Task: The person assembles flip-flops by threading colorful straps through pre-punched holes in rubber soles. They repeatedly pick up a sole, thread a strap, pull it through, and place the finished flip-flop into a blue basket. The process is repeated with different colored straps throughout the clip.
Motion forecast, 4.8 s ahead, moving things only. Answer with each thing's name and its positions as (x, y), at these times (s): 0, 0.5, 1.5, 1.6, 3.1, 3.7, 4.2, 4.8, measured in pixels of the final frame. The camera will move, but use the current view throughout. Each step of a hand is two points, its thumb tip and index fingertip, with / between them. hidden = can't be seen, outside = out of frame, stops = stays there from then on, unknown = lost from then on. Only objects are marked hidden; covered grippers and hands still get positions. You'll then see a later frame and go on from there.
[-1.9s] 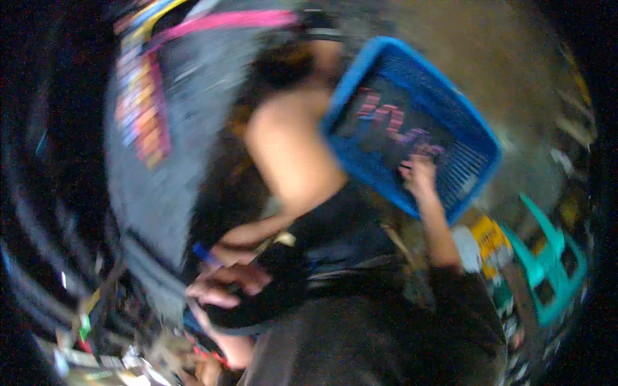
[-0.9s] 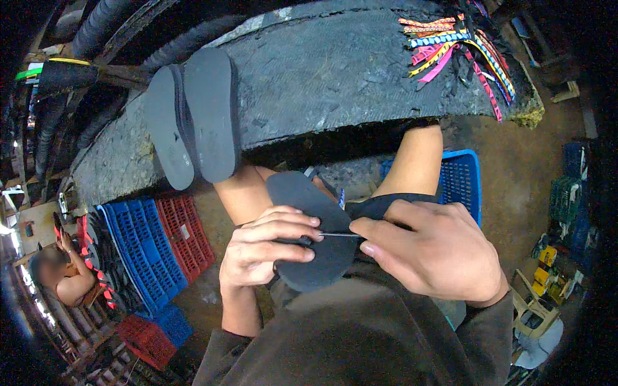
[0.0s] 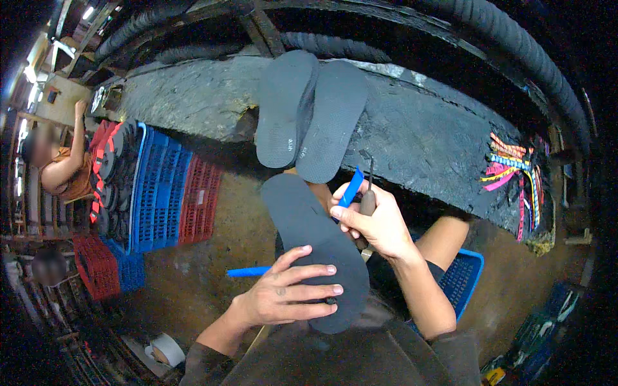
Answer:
black rubber sole: (317, 249) (320, 256) (342, 272) (332, 246) (357, 246) (394, 252) (388, 248) (390, 245)
blue and white checkered strap: (351, 189) (297, 233) (395, 250) (341, 270) (349, 272) (382, 285) (423, 266) (426, 260)
wooden-handled awl: (369, 195) (312, 236) (421, 230) (444, 238) (371, 265) (412, 273) (426, 255) (435, 235)
left hand: (315, 306)/(329, 308) (319, 309)/(330, 307) (313, 277)/(330, 266) (316, 262)/(321, 242) (328, 268)/(349, 236) (381, 238)/(397, 231) (379, 237)/(391, 231) (391, 220)/(389, 229)
right hand: (335, 210)/(337, 198) (327, 242)/(293, 223) (407, 236)/(408, 226) (434, 248)/(439, 228) (359, 269)/(368, 260) (394, 271)/(399, 264) (413, 261)/(417, 251) (415, 239)/(404, 234)

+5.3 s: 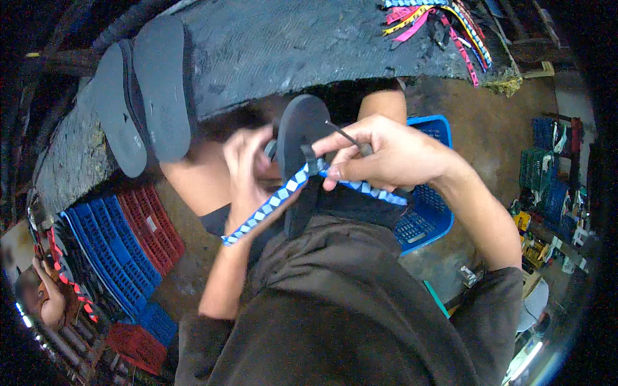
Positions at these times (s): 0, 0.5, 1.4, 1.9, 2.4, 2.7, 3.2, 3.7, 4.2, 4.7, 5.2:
black rubber sole: (303, 159) (269, 104) (249, 85) (256, 68) (340, 80) (381, 66) (406, 68) (370, 65) (379, 55) (304, 77) (296, 71)
blue and white checkered strap: (317, 168) (250, 58) (227, 51) (250, 59) (339, 25) outside outside (381, 13) (361, 10) (281, 35) (269, 49)
wooden-handled awl: (356, 144) (353, 154) (350, 116) (379, 112) (405, 110) (415, 108) (430, 106) (446, 104) (437, 116) (379, 96) (326, 129)
left hand: (303, 179)/(274, 130) (281, 133)/(285, 112) (274, 101)/(257, 88) (272, 104)/(259, 97) (354, 122)/(337, 98) (400, 120)/(381, 83) (410, 113)/(395, 96) (393, 106)/(362, 77) (324, 91)/(324, 82) (300, 99)/(301, 96) (298, 101)/(301, 104)
right hand: (332, 170)/(315, 154) (323, 107)/(320, 93) (312, 120)/(319, 76) (312, 129)/(302, 111) (373, 107)/(378, 95) (410, 122)/(381, 95) (389, 137)/(369, 124) (409, 85)/(403, 91) (400, 99)/(400, 102) (356, 95)/(359, 80) (330, 148)/(332, 124)

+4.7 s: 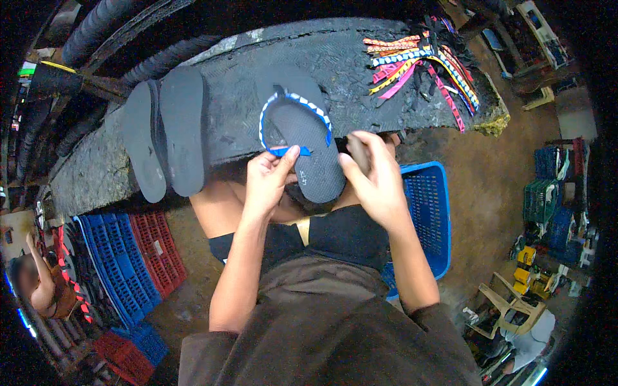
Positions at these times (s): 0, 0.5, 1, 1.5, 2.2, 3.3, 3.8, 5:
black rubber sole: (301, 133) (296, 127) (276, 132) (341, 136) (346, 99) (402, 254) (383, 256) hidden
blue and white checkered strap: (283, 96) (274, 107) (265, 145) (305, 89) (352, 85) (408, 253) (386, 254) hidden
wooden-handled awl: (358, 152) (317, 180) hidden hidden (389, 204) hidden hidden hidden
left hand: (296, 153)/(298, 150) (295, 154)/(299, 156) (284, 162)/(283, 159) (290, 192)/(304, 180) (297, 187)/(294, 157) (403, 205)/(409, 192) (378, 194)/(380, 186) (170, 121)/(125, 126)
right hand: (338, 152)/(343, 138) (320, 196)/(323, 175) (293, 187)/(296, 175) (321, 192)/(315, 173) (349, 198)/(357, 163) (393, 259)/(391, 260) (376, 258)/(368, 263) (439, 56)/(435, 45)

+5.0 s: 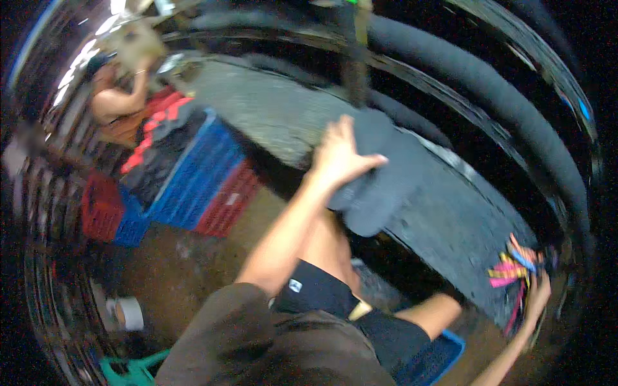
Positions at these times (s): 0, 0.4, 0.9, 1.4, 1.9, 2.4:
wooden-handled awl: hidden hidden hidden (425, 303) (401, 320) (376, 333)
black rubber sole: (359, 154) (363, 142) (406, 310) (387, 329) (379, 319) (389, 299)
blue and white checkered strap: (531, 265) (507, 270) (463, 275) (397, 276) (370, 305) (350, 315)
left hand: (377, 160)/(341, 119) (375, 153)/(342, 108) (406, 319)/(423, 286) (422, 267)/(435, 268) (420, 271)/(427, 261) (401, 269)/(403, 243)
right hand: (534, 275)/(538, 265) (562, 285)/(569, 279) unknown

